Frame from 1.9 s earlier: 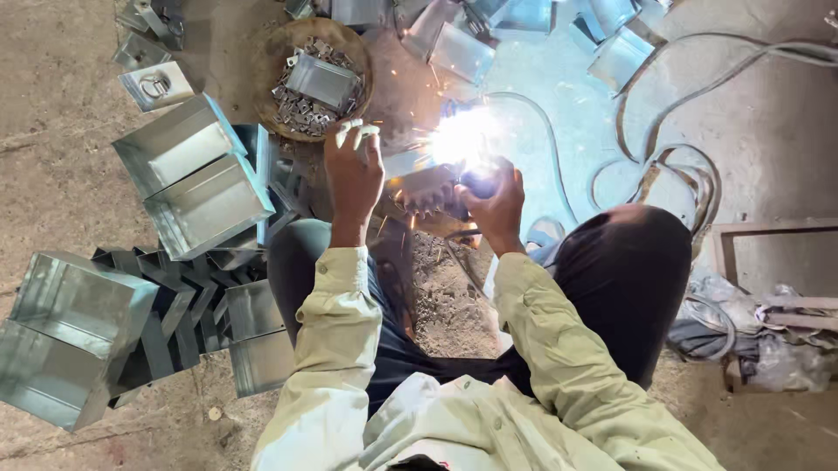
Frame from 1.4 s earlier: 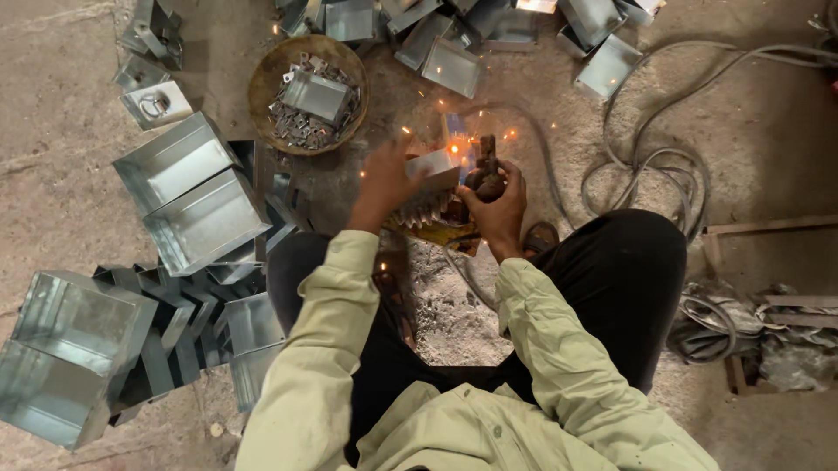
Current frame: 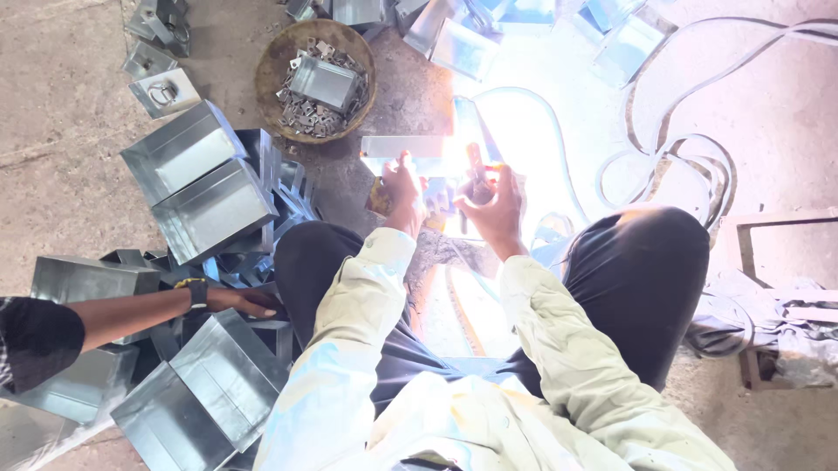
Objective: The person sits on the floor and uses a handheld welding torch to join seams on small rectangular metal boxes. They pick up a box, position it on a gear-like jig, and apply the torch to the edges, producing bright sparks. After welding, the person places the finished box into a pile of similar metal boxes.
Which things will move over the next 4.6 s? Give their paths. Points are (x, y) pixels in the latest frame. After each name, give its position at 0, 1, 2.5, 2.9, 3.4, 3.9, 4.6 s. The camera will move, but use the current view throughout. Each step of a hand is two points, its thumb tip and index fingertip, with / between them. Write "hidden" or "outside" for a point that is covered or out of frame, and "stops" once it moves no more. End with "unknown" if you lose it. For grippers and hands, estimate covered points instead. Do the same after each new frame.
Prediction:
handheld welding torch: (477, 183) (490, 171) (491, 177) (508, 181) (500, 169) (517, 161) (478, 166)
rectangular metal box: (230, 372) (230, 372) (230, 372) (230, 372) (262, 343) (427, 143) (423, 160)
left hand: (404, 152)/(405, 157) (375, 152)/(380, 161) (373, 264)/(371, 239) (289, 353)/(257, 339) (257, 356)/(257, 339) (424, 164)/(414, 121) (408, 121)/(395, 96)
right hand: (458, 197)/(485, 170) (470, 186)/(504, 160) (469, 194)/(500, 170) (489, 188)/(515, 174) (493, 167)/(512, 159) (513, 157)/(521, 153) (457, 188)/(489, 143)

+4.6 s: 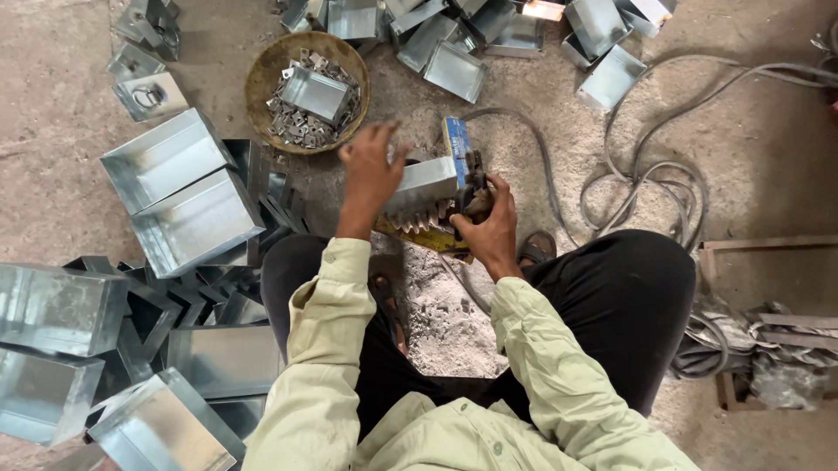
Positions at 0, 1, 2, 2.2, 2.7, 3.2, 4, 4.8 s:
rectangular metal box: (422, 186) (417, 183) (432, 182) (431, 180) (407, 166) (411, 169) (405, 169) (411, 184)
left hand: (409, 146)/(398, 120) (381, 133)/(374, 119) (425, 178)/(408, 144) (416, 193)/(415, 165) (405, 167)/(412, 167) (408, 170)/(420, 175) (410, 168)/(421, 173) (444, 205)/(430, 196)

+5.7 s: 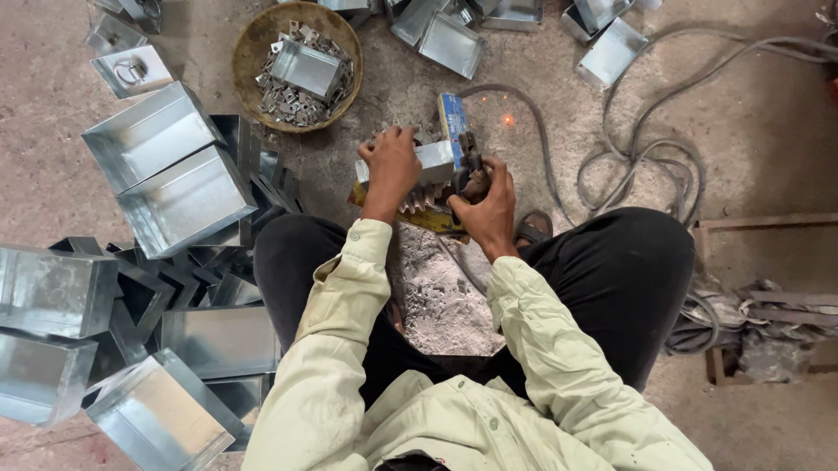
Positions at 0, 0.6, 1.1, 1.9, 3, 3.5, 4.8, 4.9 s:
handheld welding torch: (473, 177) (473, 178) (479, 173) (489, 165) (476, 179) hidden (493, 172) (494, 160)
rectangular metal box: (412, 165) (397, 167) (400, 140) (403, 96) (412, 143) hidden (436, 87) (436, 87)
left hand: (406, 153)/(413, 130) (329, 95)/(328, 79) (324, 92)/(325, 77) (419, 119)/(406, 115) (400, 121)/(402, 130) (384, 118)/(390, 129) (517, 37)/outside (491, 119)/(485, 39)
right hand: (454, 197)/(484, 159) (452, 196)/(482, 158) (459, 189)/(491, 154) (465, 184)/(503, 152) (454, 197)/(489, 170) (458, 190)/(492, 166) (468, 184)/(506, 166) (472, 174)/(511, 157)

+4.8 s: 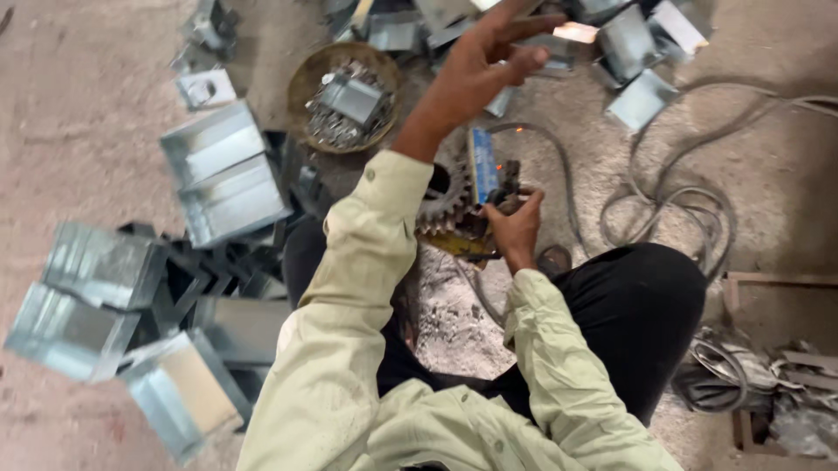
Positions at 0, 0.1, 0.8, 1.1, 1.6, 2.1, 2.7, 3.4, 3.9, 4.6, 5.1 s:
handheld welding torch: (508, 194) (510, 182) (512, 196) (535, 186) (535, 214) (514, 223) (495, 210) (499, 223) (496, 211) (497, 210) (504, 206)
rectangular metal box: (186, 392) (186, 392) (183, 387) (166, 355) (393, 157) (441, 198) (446, 195) (444, 194) (442, 192) (442, 192) (450, 193)
left hand: (532, 66)/(535, 3) (505, 131)/(503, 63) (224, 364)/(206, 361) (169, 370)/(157, 358) (361, 173)/(364, 148) (439, 206)/(435, 179) (443, 181)/(435, 145) (414, 141)/(407, 124) (410, 141)/(402, 127) (411, 141)/(402, 126) (449, 186)/(437, 157)
right hand: (485, 203)/(521, 189) (489, 194)/(526, 180) (511, 172)/(526, 167) (563, 159)/(539, 173) (556, 193)/(534, 202) (521, 200)/(516, 207) (472, 230)/(509, 192) (474, 228)/(517, 189) (476, 231)/(509, 191) (477, 232)/(506, 196) (481, 224)/(515, 193)

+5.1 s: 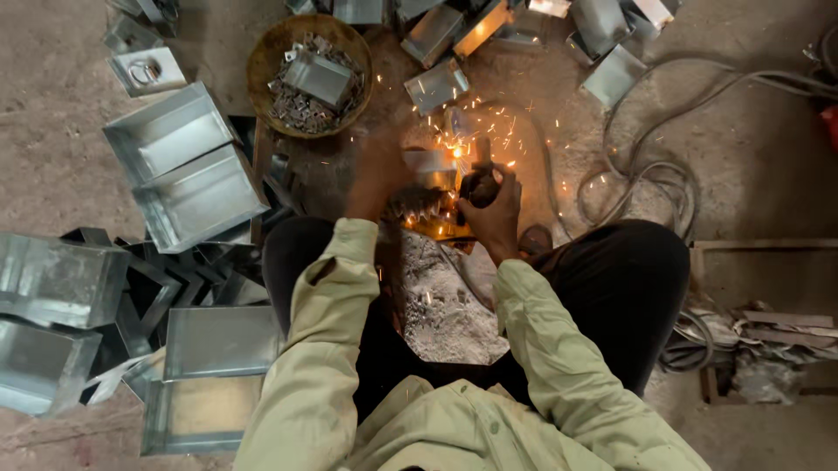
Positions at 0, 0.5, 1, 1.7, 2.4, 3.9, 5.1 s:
rectangular metal box: (426, 167) (413, 144) (410, 147) (405, 149) (414, 150) (410, 160) (413, 136)
left hand: (423, 160)/(410, 130) (412, 146)/(403, 142) (409, 146)/(411, 147) (412, 147)/(418, 153) (422, 147)/(415, 138) (372, 111)/(373, 96) (416, 136)/(409, 131)

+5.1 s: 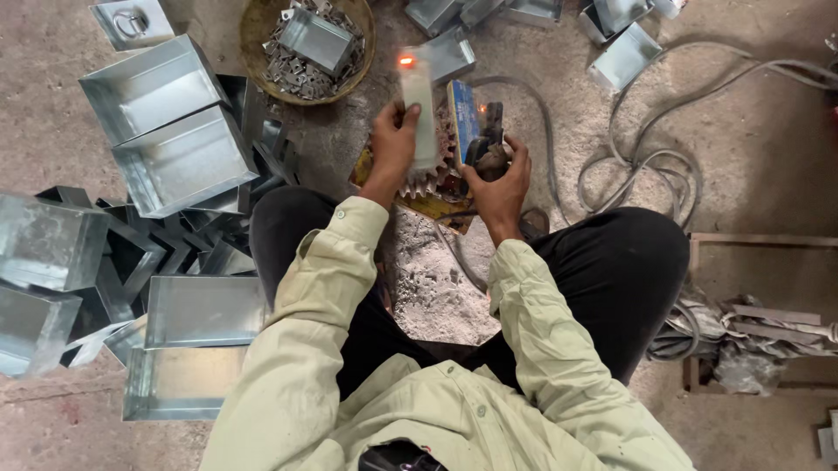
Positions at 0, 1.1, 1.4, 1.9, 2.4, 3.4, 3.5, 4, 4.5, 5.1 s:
handheld welding torch: (490, 149) (473, 163) (471, 163) (470, 163) (489, 157) (506, 154) (508, 152) (523, 155) (491, 159) (513, 151)
rectangular metal box: (418, 111) (412, 123) (412, 123) (409, 123) (411, 126) (73, 111) outside outside stops
left hand: (421, 110)/(414, 105) (409, 119)/(408, 125) (396, 121)/(403, 128) (392, 125)/(402, 129) (385, 127)/(397, 126) (142, 120)/(214, 92) (18, 264)/outside (266, 258)/(254, 244) (313, 246)/(294, 225) (256, 282)/(237, 282)
right hand: (464, 167)/(508, 138) (450, 185)/(487, 151) (451, 184)/(486, 151) (450, 185)/(483, 152) (467, 175)/(503, 149) (496, 149)/(530, 130) (496, 151)/(529, 130) (518, 148)/(520, 145) (482, 179)/(491, 129) (513, 140)/(511, 140)

